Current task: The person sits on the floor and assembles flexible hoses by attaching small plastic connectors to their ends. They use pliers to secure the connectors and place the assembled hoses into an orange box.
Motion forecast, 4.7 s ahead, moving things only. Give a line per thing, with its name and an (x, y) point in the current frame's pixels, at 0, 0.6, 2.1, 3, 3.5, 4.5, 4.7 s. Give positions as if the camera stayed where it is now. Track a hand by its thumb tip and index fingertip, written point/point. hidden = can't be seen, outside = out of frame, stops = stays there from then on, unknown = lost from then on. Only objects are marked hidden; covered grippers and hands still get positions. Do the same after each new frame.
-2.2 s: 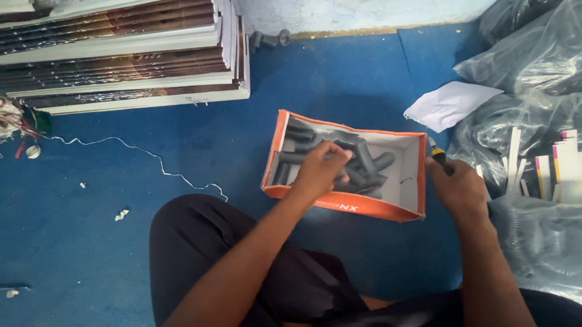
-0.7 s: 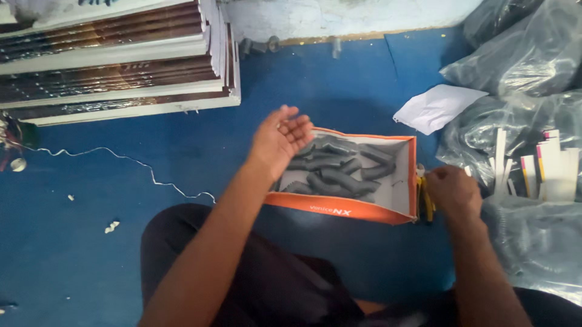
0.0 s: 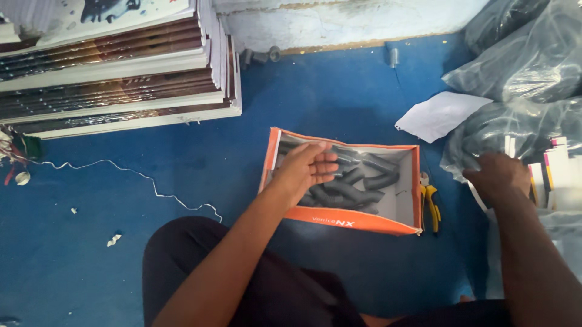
long translucent ribbed hose: hidden (524, 104) (394, 185) (395, 174) (366, 146) (374, 204) (387, 199)
left hand: (321, 142)/(332, 145) (329, 147)/(337, 149) (312, 143)/(320, 161) (342, 151)/(364, 159) (340, 158)/(352, 135) (284, 223)/(311, 213) (324, 212)/(348, 196)
right hand: (465, 174)/(481, 165) (559, 115)/(556, 118) (467, 140)/(442, 145) (394, 141)/(384, 142) (328, 216)/(343, 219) (482, 138)/(461, 144) (501, 132)/(483, 137)

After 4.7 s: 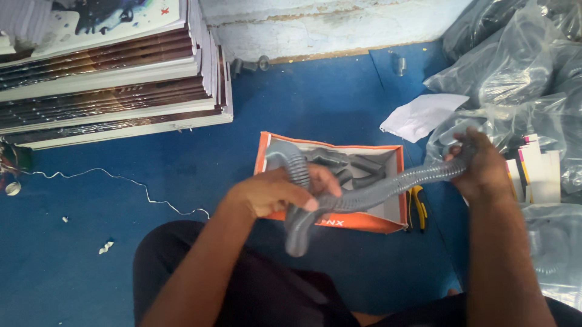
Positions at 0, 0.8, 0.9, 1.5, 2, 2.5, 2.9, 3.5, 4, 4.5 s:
long translucent ribbed hose: (373, 195) (441, 224) (441, 212) (391, 197) (368, 189) (408, 224) (418, 223) (438, 245) (424, 247) (422, 253)
left hand: (312, 208)/(334, 193) (360, 217)/(373, 203) (360, 220)/(373, 208) (369, 187)/(376, 182) (363, 194)/(366, 192) (373, 237)/(389, 221) (376, 249)/(388, 232) (380, 252)/(382, 237) (356, 223)/(356, 218) (338, 214)/(340, 209)
right hand: (474, 129)/(459, 134) outside/(566, 120) outside/(563, 123) (405, 183)/(406, 187) (389, 192)/(391, 194) (444, 149)/(423, 162) (490, 136)/(472, 138) (534, 137)/(522, 144) (474, 146)/(468, 139) (375, 184)/(370, 176)

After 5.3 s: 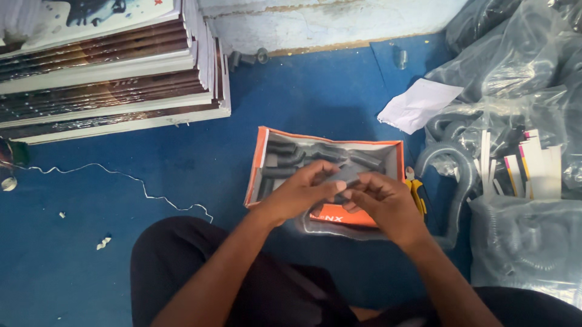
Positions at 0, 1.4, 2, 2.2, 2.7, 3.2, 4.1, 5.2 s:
left hand: (342, 184)/(342, 178) (336, 185)/(344, 169) (339, 179)/(344, 173) (343, 178)/(345, 175) (346, 179)/(347, 174) (340, 177)/(347, 173) (348, 188)/(350, 187) (346, 189)/(348, 186)
right hand: (352, 193)/(348, 183) (358, 190)/(353, 182) (355, 190)/(350, 184) (354, 190)/(349, 185) (354, 189)/(352, 184) (364, 178)/(359, 178) (350, 198)/(349, 175) (347, 202)/(344, 177)

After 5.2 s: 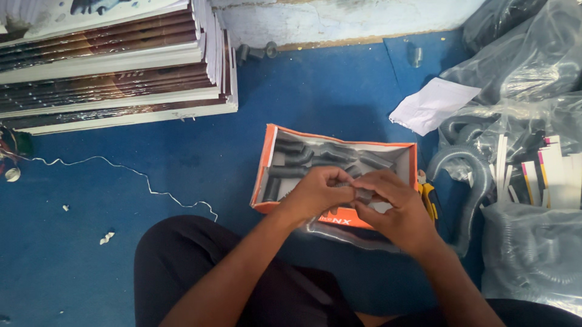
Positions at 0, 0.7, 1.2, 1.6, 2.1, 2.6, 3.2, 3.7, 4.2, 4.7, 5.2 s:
long translucent ribbed hose: (455, 250) (404, 251) (399, 250) (397, 250) (407, 252) (395, 250) (403, 254) (400, 252) (393, 251) (407, 254) (395, 251)
dark grey ribbed connector: (364, 193) (372, 187) (364, 192) (373, 193) (377, 187) (366, 197) (378, 191) (368, 193) (367, 198) (383, 191) (370, 197)
right hand: (355, 206)/(353, 180) (367, 198)/(367, 176) (357, 208)/(352, 175) (361, 202)/(361, 181) (368, 195)/(367, 178) (354, 212)/(351, 183) (367, 200)/(368, 179) (361, 206)/(357, 182) (358, 210)/(356, 183) (373, 199)/(372, 181) (358, 210)/(351, 179)

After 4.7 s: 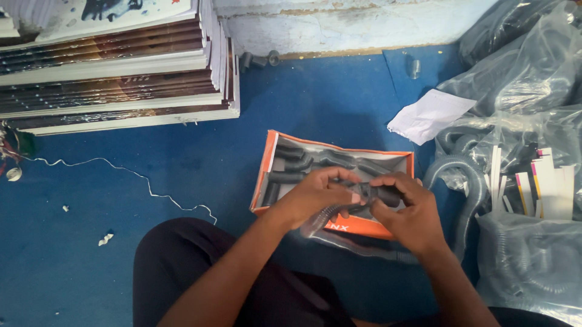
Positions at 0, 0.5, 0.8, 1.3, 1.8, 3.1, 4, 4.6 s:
long translucent ribbed hose: (406, 258) (395, 255) (393, 255) (408, 259) (406, 258) stops
dark grey ribbed connector: (384, 195) (371, 202) (374, 201) (384, 194) (372, 198) (373, 200) (384, 195) (374, 200)
left hand: (355, 199)/(359, 184) (355, 199)/(357, 186) (360, 199)/(360, 186) (354, 196)/(358, 179) (352, 195)/(355, 181) (352, 197)/(357, 183) (355, 201)/(357, 196) (355, 196)/(350, 200)
right hand: (374, 203)/(373, 185) (359, 214)/(352, 183) (360, 209)/(359, 186) (372, 202)/(370, 182) (359, 212)/(357, 179) (358, 211)/(354, 184) (371, 205)/(370, 185) (358, 213)/(355, 183)

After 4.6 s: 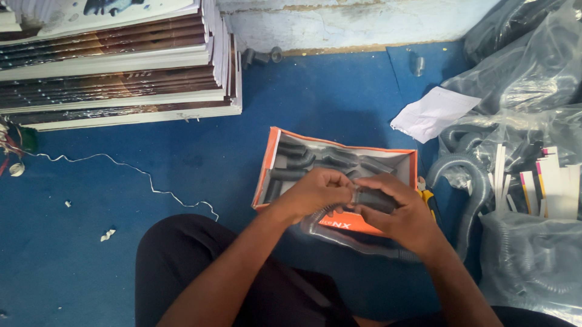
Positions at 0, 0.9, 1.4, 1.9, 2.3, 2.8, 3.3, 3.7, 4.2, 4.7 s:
dark grey ribbed connector: (376, 199) (387, 195) (379, 197) (376, 201) (381, 200) (378, 199) (374, 202) (378, 202) (384, 196) (373, 204)
left hand: (356, 195)/(351, 199) (356, 197)/(359, 193) (354, 192)/(354, 196) (356, 198)/(354, 197) (361, 202)/(362, 201) (352, 198)/(360, 186) (354, 203)/(358, 187) (359, 201)/(361, 191) (349, 200)/(358, 186) (350, 203)/(357, 192)
right hand: (359, 213)/(356, 182) (374, 203)/(371, 180) (364, 207)/(363, 185) (357, 213)/(354, 185) (364, 210)/(361, 188) (363, 211)/(360, 187) (356, 220)/(350, 185) (362, 215)/(356, 191) (367, 205)/(366, 185) (354, 219)/(352, 189)

